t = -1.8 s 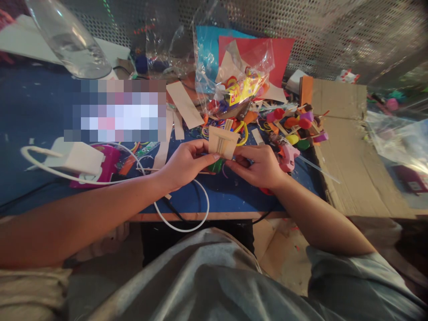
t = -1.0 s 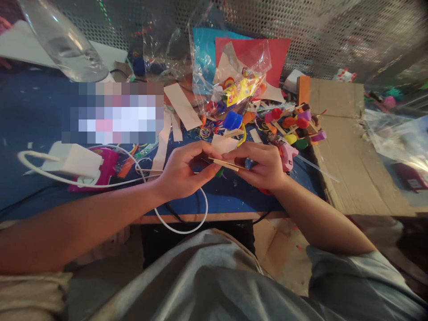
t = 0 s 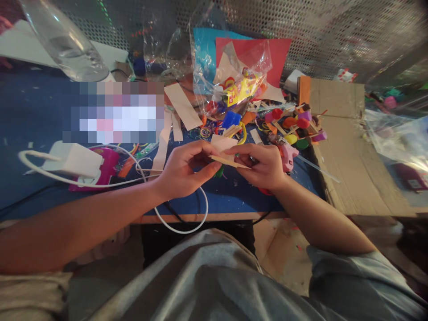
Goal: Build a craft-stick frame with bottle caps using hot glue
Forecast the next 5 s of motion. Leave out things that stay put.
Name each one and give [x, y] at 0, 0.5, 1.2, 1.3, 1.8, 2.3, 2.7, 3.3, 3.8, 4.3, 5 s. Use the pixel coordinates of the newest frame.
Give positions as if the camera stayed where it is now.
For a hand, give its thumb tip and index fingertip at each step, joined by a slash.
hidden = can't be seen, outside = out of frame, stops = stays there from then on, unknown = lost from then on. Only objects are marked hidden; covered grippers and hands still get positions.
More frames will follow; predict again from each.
craft-stick frame with blue and green bottle caps: [226, 140] [230, 142] [227, 141] [225, 141] [227, 140] [230, 141] [230, 141] [231, 144] [233, 146] stops
wide tan cardboard strip: [225, 151] [228, 158] [228, 152] [227, 150] [229, 154] [230, 156] [230, 155] [230, 156] [232, 159] stops
left hand: [232, 168]/[219, 164] [226, 172]/[221, 168] [228, 168]/[221, 164] [226, 163]/[219, 161] [228, 170]/[221, 165] [228, 168]/[224, 167] [228, 169]/[224, 166] [231, 171]/[224, 169] [231, 177]/[227, 173] stops
right hand: [234, 160]/[225, 156] [242, 148]/[240, 152] [230, 155]/[243, 165] [232, 153]/[243, 164] [225, 158]/[240, 170] [226, 159]/[246, 173] [228, 157]/[249, 171] [226, 159]/[238, 171] [225, 164]/[234, 174] [225, 160]/[231, 172] [225, 161]/[226, 171]

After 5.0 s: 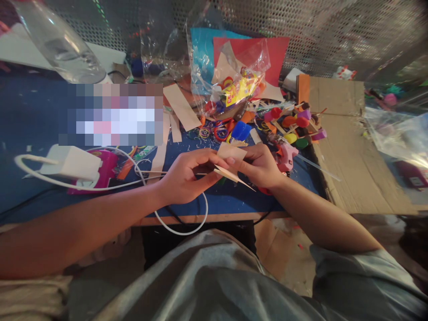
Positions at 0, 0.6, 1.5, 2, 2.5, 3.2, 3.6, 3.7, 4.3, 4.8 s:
craft-stick frame with blue and green bottle caps: [233, 147] [233, 147] [232, 145] [221, 141] [222, 143] [223, 145] [224, 145] [224, 145] [222, 144] [221, 142]
wide tan cardboard strip: [231, 160] [231, 161] [230, 158] [225, 147] [227, 152] [224, 153] [224, 153] [224, 153] [223, 152] [221, 149]
left hand: [228, 176]/[228, 173] [229, 176]/[228, 173] [231, 176]/[227, 170] [229, 164]/[221, 161] [230, 167]/[219, 164] [227, 166]/[223, 163] [228, 166]/[225, 160] [227, 166]/[224, 161] [228, 167]/[224, 158] [230, 165]/[223, 156]
right hand: [224, 162]/[225, 171] [226, 161]/[226, 170] [225, 159]/[236, 169] [243, 142]/[241, 156] [232, 160]/[236, 159] [228, 162]/[233, 161] [227, 164]/[234, 161] [228, 162]/[233, 161] [234, 161]/[231, 155] [242, 154]/[232, 149]

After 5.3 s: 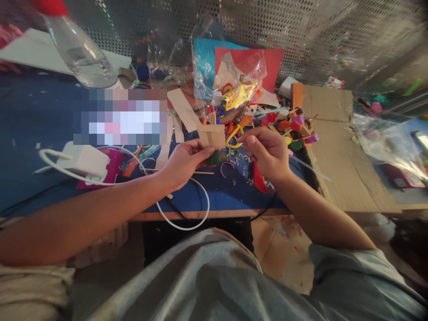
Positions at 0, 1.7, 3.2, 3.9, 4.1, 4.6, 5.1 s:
craft-stick frame with blue and green bottle caps: [212, 135] [227, 140] [217, 128] [216, 127] [216, 128] [210, 133] [211, 135]
wide tan cardboard strip: [212, 136] [225, 156] [214, 140] [215, 140] [215, 140] [210, 135] [212, 135]
scissors with red and yellow handles: [231, 135] hidden [277, 93] [274, 116] [272, 118] [265, 129] [255, 137]
left hand: [222, 148]/[215, 150] [225, 173]/[223, 162] [221, 153]/[215, 149] [222, 152]/[214, 148] [221, 153]/[214, 148] [221, 145]/[209, 145] [219, 147]/[214, 145]
right hand: [247, 137]/[236, 144] [228, 145]/[226, 142] [266, 138]/[262, 102] [257, 150]/[253, 106] [257, 154]/[249, 109] [256, 155]/[257, 116] [251, 157]/[246, 131]

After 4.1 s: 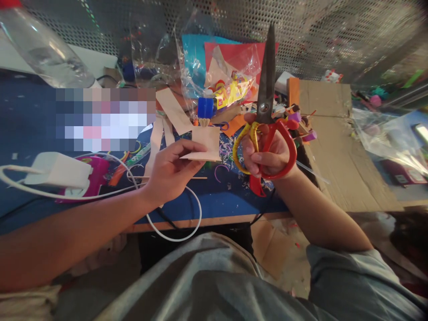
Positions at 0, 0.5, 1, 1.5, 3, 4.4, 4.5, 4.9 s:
craft-stick frame with blue and green bottle caps: [205, 132] [200, 137] [201, 139] [196, 138] [203, 143] stops
wide tan cardboard strip: [205, 145] [198, 139] [198, 140] [191, 136] [201, 140] stops
scissors with red and yellow handles: [265, 119] [258, 132] [249, 140] [247, 141] [253, 149] stops
left hand: [211, 159]/[205, 154] [212, 150]/[201, 150] [210, 152]/[206, 149] [208, 147]/[201, 151] [211, 151]/[203, 155] [213, 153]/[203, 156] stops
right hand: [250, 160]/[240, 110] [249, 161]/[250, 117] [245, 162]/[239, 133] [247, 165]/[238, 134] [262, 157]/[247, 141] [262, 159]/[248, 143] stops

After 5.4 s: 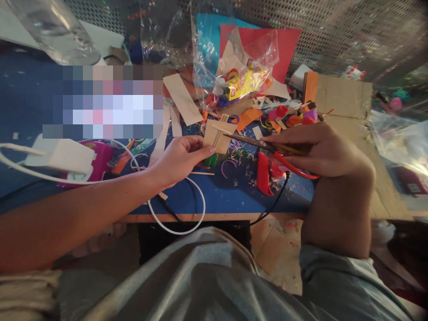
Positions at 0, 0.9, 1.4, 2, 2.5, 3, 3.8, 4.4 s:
craft-stick frame with blue and green bottle caps: [217, 138] [220, 135] [199, 123] [207, 146] [204, 144] [207, 141] stops
wide tan cardboard strip: [219, 136] [224, 123] [231, 70] [231, 70] [231, 70] [231, 70] [214, 152] [216, 160]
scissors with red and yellow handles: [269, 144] [274, 140] [279, 119] [271, 115] [266, 120] [271, 118] [280, 177] [278, 184]
left hand: [226, 151]/[216, 151] [224, 148]/[213, 138] [212, 145]/[204, 129] [212, 158]/[213, 156] [207, 153]/[207, 142] [194, 148]/[199, 120] [216, 149]/[201, 129] [218, 153]/[209, 126]

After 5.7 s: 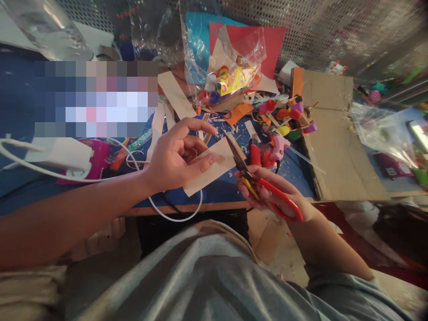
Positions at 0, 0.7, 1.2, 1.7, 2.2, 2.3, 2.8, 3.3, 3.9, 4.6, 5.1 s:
craft-stick frame with blue and green bottle caps: [203, 129] [203, 129] [203, 129] [203, 129] [203, 129] [203, 129] [203, 129] [203, 129] [206, 135] [213, 124] [217, 125]
wide tan cardboard strip: [211, 165] [211, 165] [209, 165] [210, 152] [194, 123] [197, 125] [206, 133] [246, 100] [247, 120] [235, 134] [235, 134]
scissors with red and yellow handles: [253, 178] [250, 178] [248, 176] [258, 138] [238, 134] [237, 133] stops
small tan cardboard scrap: hidden [234, 145] [228, 142] [226, 172] stops
left hand: [220, 159]/[215, 136] [217, 158]/[212, 133] [216, 158]/[203, 145] [214, 141]/[203, 134] [193, 122]/[174, 97] [201, 124]/[179, 100] [207, 129]/[183, 131] [216, 153]/[193, 128] [207, 161]/[201, 147] [210, 157]/[210, 142] [213, 159]/[215, 143]
right hand: [260, 190]/[240, 176] [253, 190]/[236, 174] [252, 192]/[237, 175] [255, 152]/[253, 134] [238, 139]/[236, 129] [239, 141]/[239, 130] [218, 176]/[211, 139] [261, 108]/[254, 104] [246, 123]/[242, 122] [242, 145]/[240, 139] [242, 148]/[242, 140]

